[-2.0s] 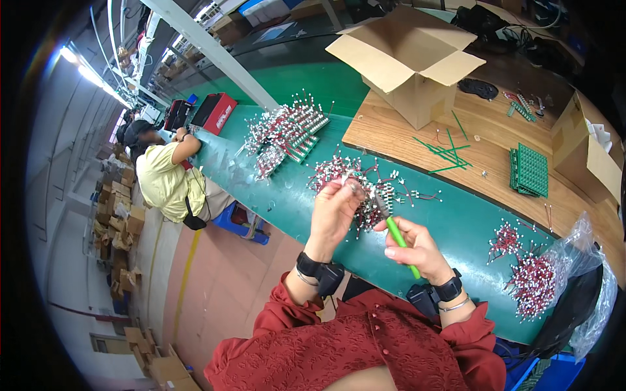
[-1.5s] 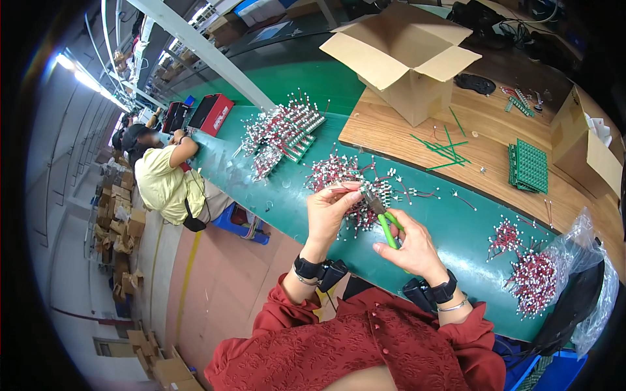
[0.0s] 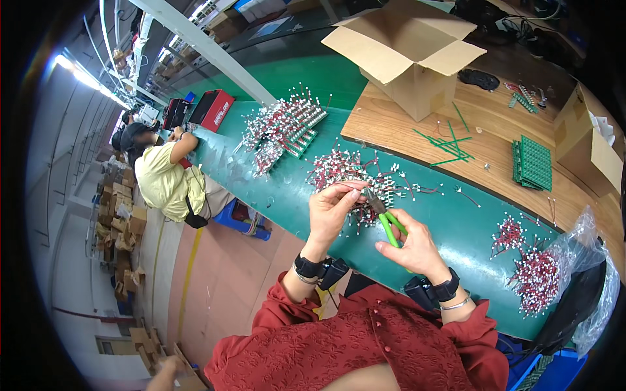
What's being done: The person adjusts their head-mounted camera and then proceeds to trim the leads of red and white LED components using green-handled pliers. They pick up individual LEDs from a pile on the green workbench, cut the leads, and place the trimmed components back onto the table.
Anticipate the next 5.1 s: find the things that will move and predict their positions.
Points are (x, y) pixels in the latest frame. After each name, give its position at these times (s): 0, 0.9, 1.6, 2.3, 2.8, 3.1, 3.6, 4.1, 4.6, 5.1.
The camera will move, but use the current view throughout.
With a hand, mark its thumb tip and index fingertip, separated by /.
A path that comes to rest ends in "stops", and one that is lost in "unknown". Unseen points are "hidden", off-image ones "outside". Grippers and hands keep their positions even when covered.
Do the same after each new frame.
green-handled pliers: (385, 219) (387, 227) (395, 210) (423, 196) (419, 196) (401, 205) (388, 217) (394, 218) (391, 220) (389, 225)
short LED strip with red wires: (355, 191) (344, 196) hidden hidden hidden hidden hidden hidden hidden hidden
long LED strip with red wires: (385, 189) (385, 189) (385, 189) (384, 182) (339, 167) (358, 180) (360, 182) (352, 191) (348, 192) (352, 197)
left hand: (356, 193)/(360, 190) (344, 179)/(347, 173) (360, 199)/(360, 196) (387, 207)/(391, 196) (326, 181)/(328, 161) (335, 191)/(351, 171) (337, 191)/(350, 179) (325, 191)/(345, 187) (320, 191)/(344, 183) (353, 222)/(351, 188)
right hand: (380, 244)/(386, 217) (379, 248)/(384, 220) (386, 238)/(396, 203) (406, 220)/(421, 185) (401, 221)/(417, 187) (392, 232)/(404, 194) (386, 243)/(392, 202) (385, 247)/(383, 214) (385, 250)/(381, 215) (383, 253)/(378, 219)

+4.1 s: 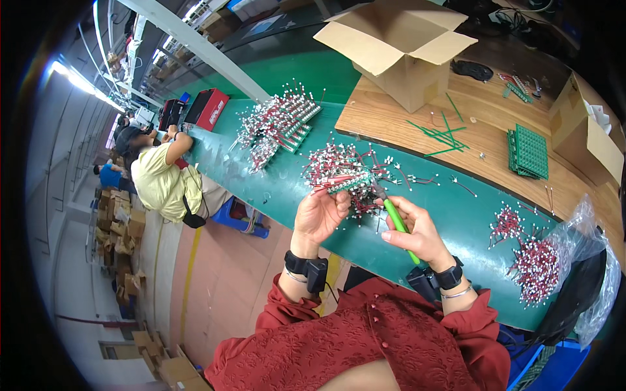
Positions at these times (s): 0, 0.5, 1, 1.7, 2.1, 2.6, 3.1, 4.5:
green-handled pliers: (390, 209) (388, 211) (385, 216) (384, 216) (383, 217) (382, 221) (382, 218) (381, 212)
long LED strip with red wires: (347, 183) (343, 184) (347, 189) (336, 187) (336, 196) (334, 197) (334, 197) (314, 192)
left hand: (320, 184)/(340, 180) (315, 185)/(339, 176) (349, 214)/(347, 181) (337, 189)/(338, 183) (348, 198)/(347, 189) (347, 202)/(347, 193) (347, 201)/(346, 192) (327, 191)/(325, 182)
right hand: (382, 238)/(380, 205) (382, 241)/(377, 207) (381, 245)/(374, 211) (377, 245)/(375, 212) (377, 246)/(374, 212) (376, 250)/(373, 217) (376, 247)/(377, 210) (383, 236)/(389, 200)

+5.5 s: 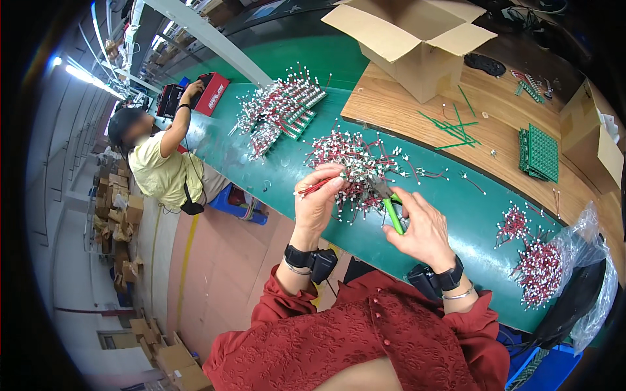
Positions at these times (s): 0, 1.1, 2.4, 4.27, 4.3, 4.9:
long LED strip with red wires: (325, 183) (326, 174) (329, 172) (343, 179) (338, 173) (347, 176)
left hand: (340, 182)/(337, 172) (335, 171)/(334, 159) (332, 173)/(331, 164) (347, 183)/(343, 175) (344, 178)/(341, 170) (357, 182)/(354, 175)
right hand: (390, 229)/(398, 189) (384, 232)/(390, 192) (385, 231)/(394, 191) (383, 243)/(377, 210) (384, 243)/(376, 210) (379, 237)/(385, 197)

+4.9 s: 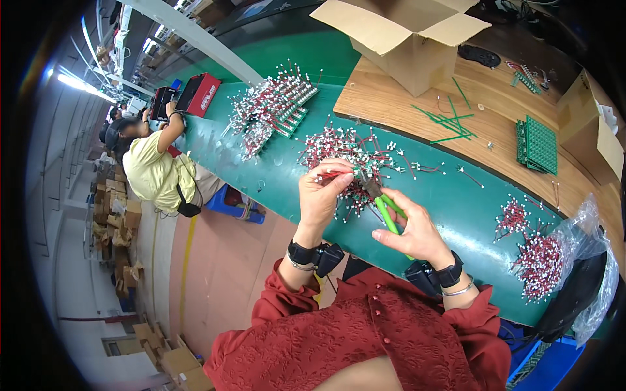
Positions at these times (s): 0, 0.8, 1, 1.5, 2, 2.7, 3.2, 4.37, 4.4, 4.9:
green-handled pliers: (382, 202) (383, 201) (382, 202) (379, 210) (378, 205) (385, 210) (382, 202) (404, 204) (413, 201) (458, 203)
long LED strip with red wires: (340, 174) (337, 172) (341, 175) (336, 179) (336, 171) (325, 165) (341, 173) hidden hidden hidden
small LED piece with red wires: (425, 168) (425, 168) (425, 168) (425, 168) (425, 168) (425, 168) (425, 168) (425, 168) (425, 168) (423, 156)
left hand: (351, 179)/(347, 172) (343, 176)/(341, 168) (351, 180)/(349, 173) (344, 182)/(341, 175) (340, 176)/(340, 168) (326, 171)/(329, 161) (346, 177)/(347, 170) (363, 163)/(368, 146) (376, 164)/(382, 147) (415, 163)/(417, 157)
right hand: (375, 234)/(380, 193) (377, 230)/(385, 188) (374, 233)/(380, 192) (375, 241)/(372, 203) (374, 236)/(381, 195) (379, 241)/(371, 205) (377, 231)/(386, 189) (411, 228)/(417, 192) (416, 228)/(425, 192) (448, 233)/(466, 195)

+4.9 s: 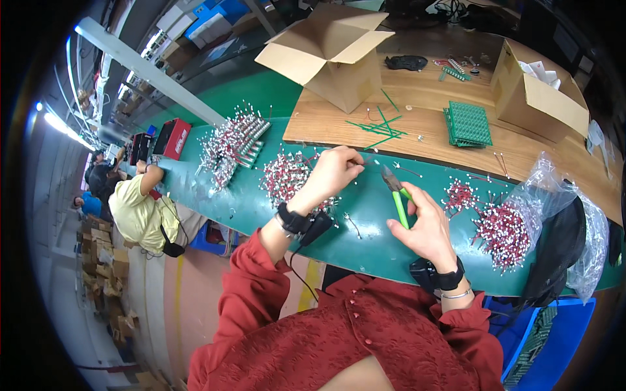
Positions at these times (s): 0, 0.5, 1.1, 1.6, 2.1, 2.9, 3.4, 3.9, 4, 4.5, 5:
green-handled pliers: (398, 195) (363, 211) (347, 222) (354, 222) (354, 204) (397, 208) (419, 219) (402, 206) (370, 191) (327, 114) (322, 114)
small LED piece with red wires: (363, 162) (323, 182) (307, 205) hidden hidden hidden hidden hidden hidden hidden hidden
left hand: (358, 170)/(359, 165) (327, 187)/(328, 177) (313, 202)/(313, 193) (285, 198)/(287, 192) (315, 204)/(298, 175) (330, 190)/(340, 169) (363, 256)/(382, 231) (362, 244)/(363, 209) (358, 252)/(359, 221) (307, 270)/(303, 261) (309, 264)/(309, 257)
right hand: (395, 223)/(405, 186) (357, 241)/(362, 201) (343, 250)/(344, 216) (346, 256)/(341, 215) (357, 230)/(362, 193) (402, 230)/(408, 198) (419, 242)/(431, 209) (402, 238)/(408, 194) (377, 223)/(378, 177) (330, 130)/(335, 107) (373, 90)/(376, 89)

